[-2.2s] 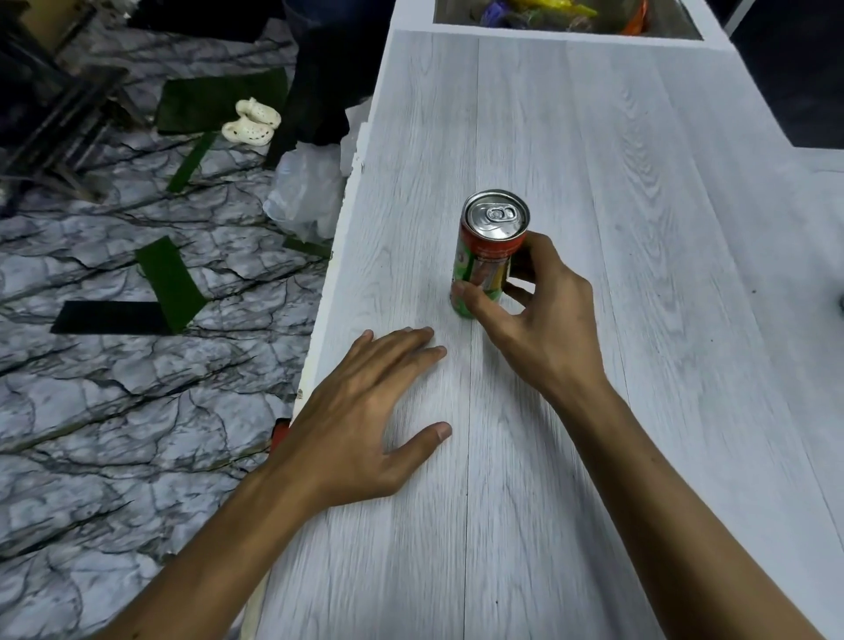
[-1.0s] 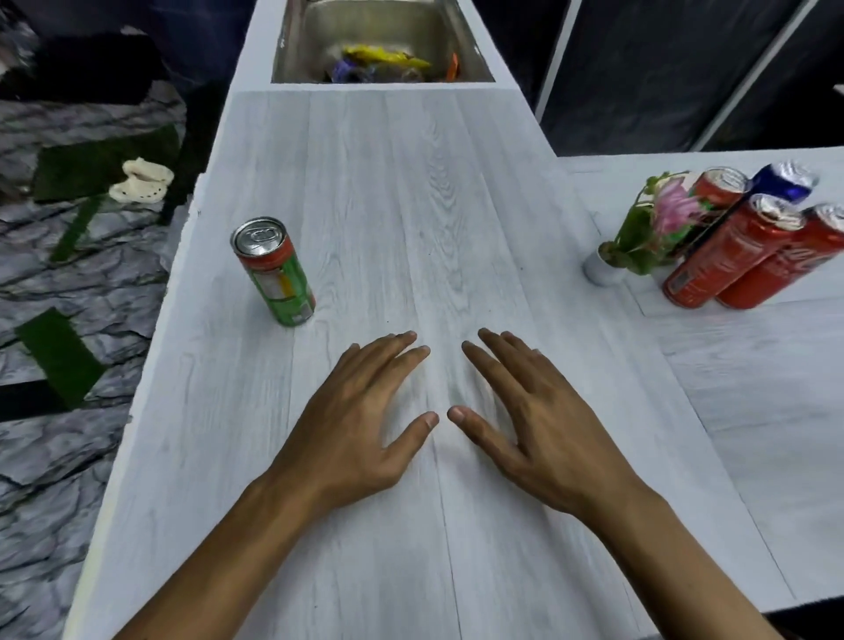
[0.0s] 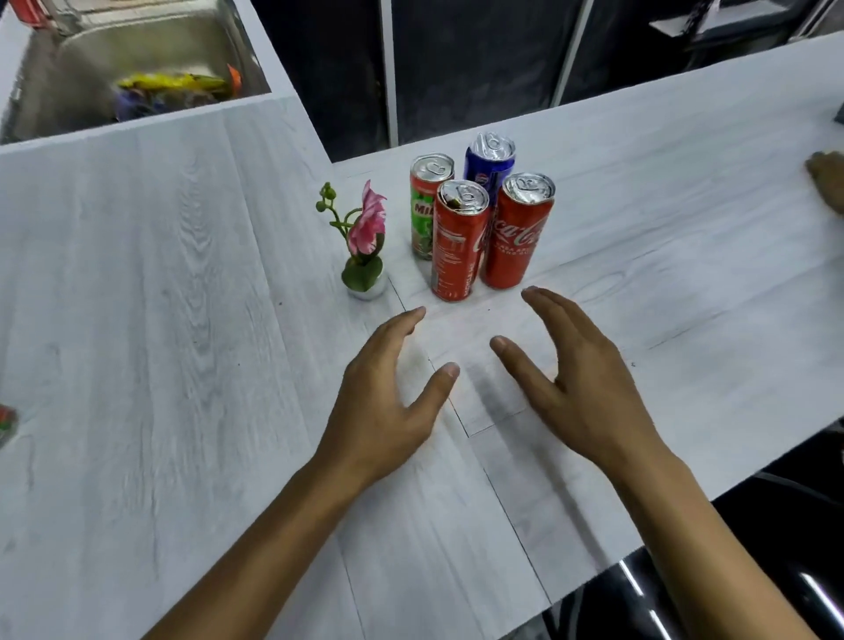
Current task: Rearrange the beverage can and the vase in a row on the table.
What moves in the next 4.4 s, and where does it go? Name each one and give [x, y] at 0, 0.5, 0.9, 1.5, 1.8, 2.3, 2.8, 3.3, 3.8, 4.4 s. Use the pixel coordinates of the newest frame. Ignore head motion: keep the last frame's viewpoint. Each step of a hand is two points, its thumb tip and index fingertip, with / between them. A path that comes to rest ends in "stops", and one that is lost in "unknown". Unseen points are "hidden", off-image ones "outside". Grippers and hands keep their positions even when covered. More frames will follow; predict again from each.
red Coca-Cola can with opened, dented top: [458, 241] [458, 241] [458, 238] [464, 275] [405, 327] [216, 387] [45, 387] [20, 367] stops
red Coca-Cola can: [517, 231] [517, 231] [515, 228] [524, 267] [489, 314] [306, 364] [134, 360] [91, 332] [100, 331] [100, 333]
left hand: [458, 367]/[426, 303] [480, 281]/[416, 240] [484, 267]/[432, 236] [487, 305]/[439, 270] [429, 363]/[383, 321] [238, 428]/[187, 386] [63, 418]/[9, 391] [31, 390]/outside [32, 381]/outside [28, 386]/outside
right hand: [501, 341]/[526, 289] [521, 255]/[566, 212] [496, 254]/[532, 209] [502, 297]/[539, 252] [468, 351]/[504, 298] [267, 421]/[318, 348] [80, 418]/[141, 339] [42, 377]/[99, 314] [54, 374]/[104, 319] [48, 385]/[117, 309]

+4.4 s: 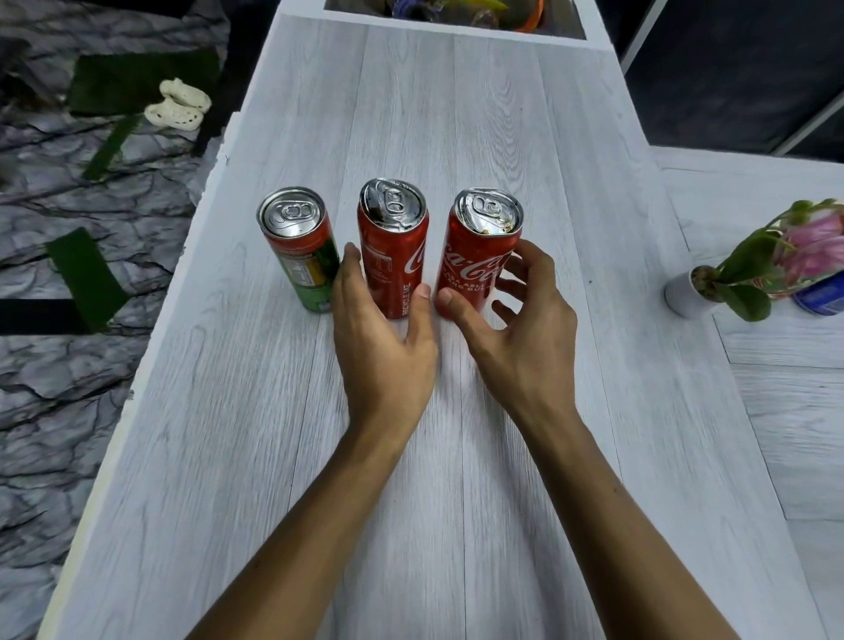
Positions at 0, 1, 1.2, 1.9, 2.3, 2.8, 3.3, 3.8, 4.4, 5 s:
red Coca-Cola can with opened, dented top: [393, 248] [381, 270] stops
red Coca-Cola can: [476, 252] [456, 261] stops
green Milo can: outside outside outside outside outside [825, 244] outside [842, 401] [610, 332] [570, 267]
blue Pepsi can: [822, 296] [822, 296] [822, 296] [822, 296] [822, 296] outside outside outside [751, 381] [681, 281]
left hand: [422, 281]/[346, 239] [539, 435]/[509, 363] [613, 450]/[583, 375] outside outside/[816, 240] [833, 276]/[785, 241] outside/[822, 289] outside/[804, 383] [643, 377]/[583, 328] [596, 297]/[547, 266]
right hand: [445, 289]/[512, 238] [564, 437]/[575, 368] [630, 449]/[643, 381] outside outside outside outside outside [671, 413]/[724, 362] [614, 316]/[664, 279]

